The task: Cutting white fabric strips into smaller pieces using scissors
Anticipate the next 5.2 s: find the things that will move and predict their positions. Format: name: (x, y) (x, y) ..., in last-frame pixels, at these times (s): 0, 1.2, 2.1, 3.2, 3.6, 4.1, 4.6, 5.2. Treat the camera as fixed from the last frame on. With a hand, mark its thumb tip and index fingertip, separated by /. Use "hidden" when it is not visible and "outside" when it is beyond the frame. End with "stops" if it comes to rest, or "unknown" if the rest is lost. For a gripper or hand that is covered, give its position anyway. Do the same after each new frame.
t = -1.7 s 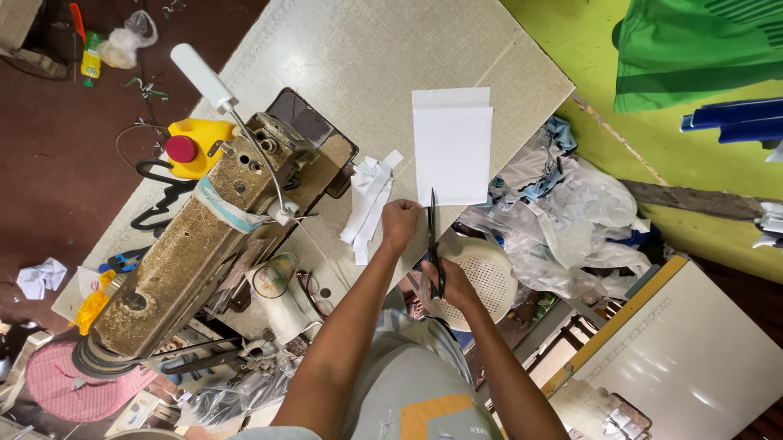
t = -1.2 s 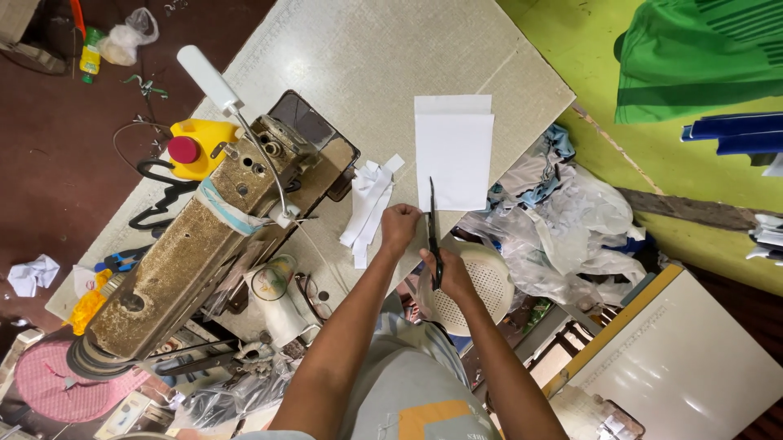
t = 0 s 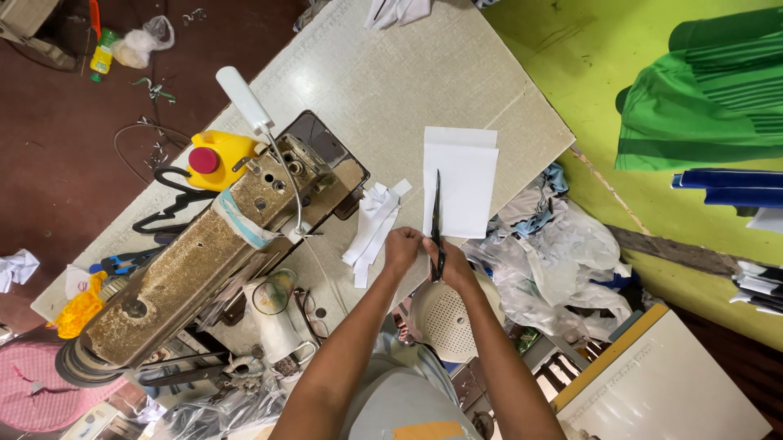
black scissors: (437, 226) (436, 200) (435, 180) (433, 192) (433, 177) (444, 212) (446, 291) (443, 276)
white fabric strip: hidden hidden (427, 185) (424, 186) (424, 185) (399, 195) (390, 208) (390, 208)
left hand: (420, 235)/(422, 240) (423, 239)/(424, 242) (422, 237)/(424, 240) (422, 237)/(423, 243) (421, 238)/(423, 241) (376, 246)/(378, 244) (420, 237)/(420, 241) (426, 236)/(428, 242)
right hand: (421, 238)/(429, 261) (421, 208)/(429, 238) (422, 189)/(428, 217) (425, 201)/(427, 228) (419, 183)/(426, 216) (437, 224)/(434, 244) (439, 308)/(439, 327) (428, 289)/(433, 304)

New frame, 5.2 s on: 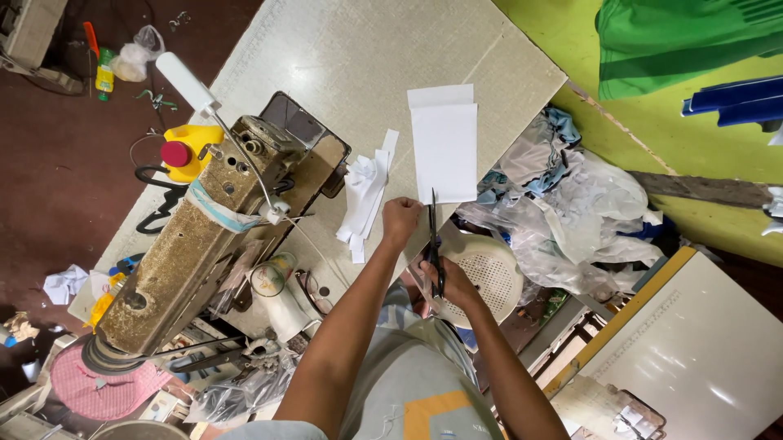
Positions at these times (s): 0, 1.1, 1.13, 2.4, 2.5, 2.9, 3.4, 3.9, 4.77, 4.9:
black scissors: (434, 243) (432, 242) (432, 242) (426, 210) (424, 206) (423, 204) (421, 187) (422, 177) (419, 166) (417, 162)
right hand: (419, 258)/(429, 273) (418, 255)/(430, 273) (418, 255)/(430, 273) (410, 225)/(422, 245) (412, 221)/(421, 242) (408, 218)/(418, 243) (409, 202)/(419, 226) (407, 189)/(422, 217) (406, 178)/(419, 203) (404, 174)/(419, 201)

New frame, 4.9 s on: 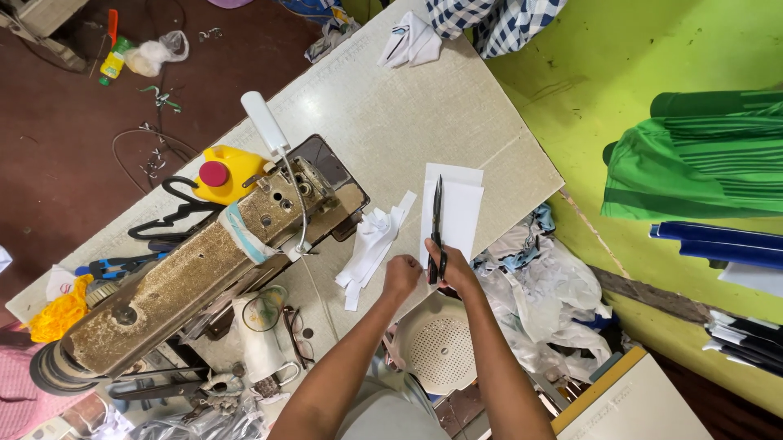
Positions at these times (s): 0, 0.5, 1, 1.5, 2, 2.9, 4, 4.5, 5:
black scissors: (437, 230) (435, 214) (436, 219) (453, 305) (427, 345) (424, 321) (422, 302) (422, 297) (425, 280)
folded white fabric sheet: (453, 215) (454, 212) (455, 214) (457, 219) (449, 233) stops
white fabric strip: hidden (427, 215) (425, 215) (382, 239) stops
left hand: (419, 267)/(419, 271) (420, 268)/(420, 271) (419, 265)/(421, 267) (379, 299)/(385, 282) (413, 296)/(429, 272) (415, 277)/(414, 281) stops
right hand: (425, 239)/(429, 264) (425, 220)/(426, 250) (432, 222)/(424, 248) (449, 318)/(439, 338) (423, 360)/(419, 378) (409, 329)/(411, 347) (408, 312)/(410, 330) (408, 310)/(408, 329) (411, 290)/(411, 311)

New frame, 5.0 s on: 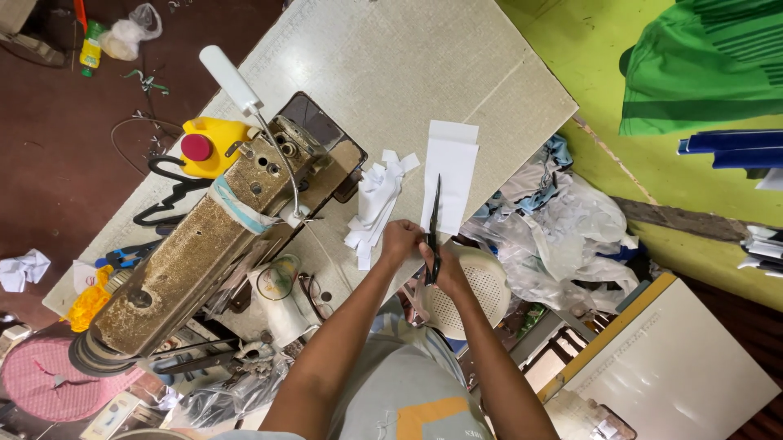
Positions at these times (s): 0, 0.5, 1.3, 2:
black scissors: (433, 230) (435, 216) (436, 202) (436, 192)
right hand: (419, 241)/(422, 262) (421, 227)/(424, 250) (421, 210)/(428, 240) (423, 201)/(429, 227)

